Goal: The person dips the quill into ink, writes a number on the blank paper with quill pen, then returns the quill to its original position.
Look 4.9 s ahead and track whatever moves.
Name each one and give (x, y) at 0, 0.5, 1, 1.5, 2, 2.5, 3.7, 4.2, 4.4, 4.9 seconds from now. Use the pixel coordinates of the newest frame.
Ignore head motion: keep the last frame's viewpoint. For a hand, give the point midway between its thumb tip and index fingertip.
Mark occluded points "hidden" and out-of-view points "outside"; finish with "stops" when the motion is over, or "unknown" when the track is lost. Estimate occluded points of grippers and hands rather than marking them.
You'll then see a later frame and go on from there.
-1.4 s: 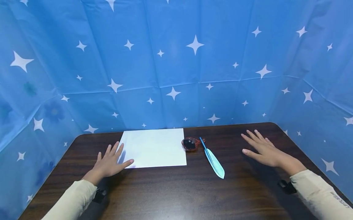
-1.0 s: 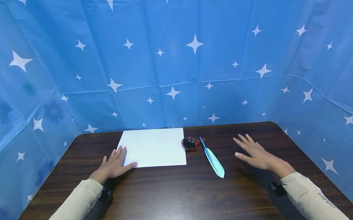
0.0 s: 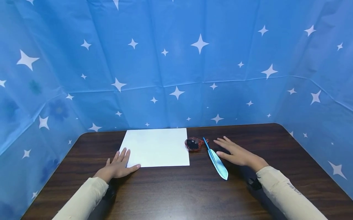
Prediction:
blue feather quill pen: (216, 160) (216, 160) (215, 160) (213, 162) (212, 160) (216, 144) (223, 137) (215, 136) (213, 135) (211, 134)
right hand: (209, 144) (203, 144) (203, 145) (202, 146) (202, 144) (202, 136) (197, 138) (193, 139) stops

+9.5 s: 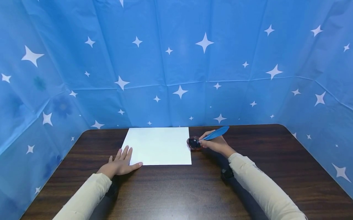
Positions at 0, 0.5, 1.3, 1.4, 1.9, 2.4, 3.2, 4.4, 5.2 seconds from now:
blue feather quill pen: (213, 134) (216, 132) (201, 132) (198, 132) (190, 132) (184, 133) (180, 136) (176, 137) (177, 139)
right hand: (194, 139) (194, 134) (181, 131) (179, 131) (173, 132) (170, 133) (167, 134) stops

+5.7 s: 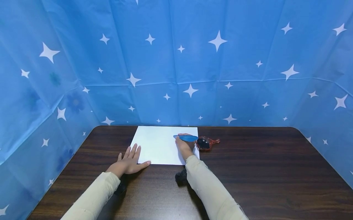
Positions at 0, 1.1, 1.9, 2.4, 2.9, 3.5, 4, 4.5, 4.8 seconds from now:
right hand: (174, 134) (170, 136) (166, 139) (166, 141) (167, 143) (169, 144) (172, 143) (175, 142) (177, 140)

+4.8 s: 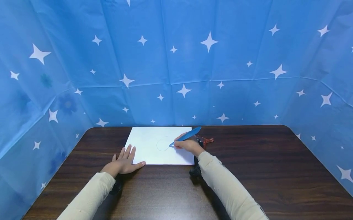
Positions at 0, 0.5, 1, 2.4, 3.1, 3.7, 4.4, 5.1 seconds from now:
blue feather quill pen: (185, 136) (184, 137) (181, 138) (180, 138) (180, 138) (178, 139) (173, 141) (174, 139)
right hand: (172, 140) (170, 139) (168, 140) (167, 140) (167, 140) (165, 140) (160, 142) (161, 140)

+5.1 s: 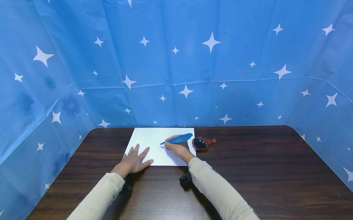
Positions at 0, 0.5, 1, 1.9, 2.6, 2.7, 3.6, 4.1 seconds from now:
blue feather quill pen: (176, 140) (185, 134) (196, 131) (203, 145) (211, 151) (213, 152) (221, 158) (221, 158)
right hand: (163, 141) (169, 134) (180, 131) (197, 130) (203, 132) (203, 133) (207, 143) (207, 143)

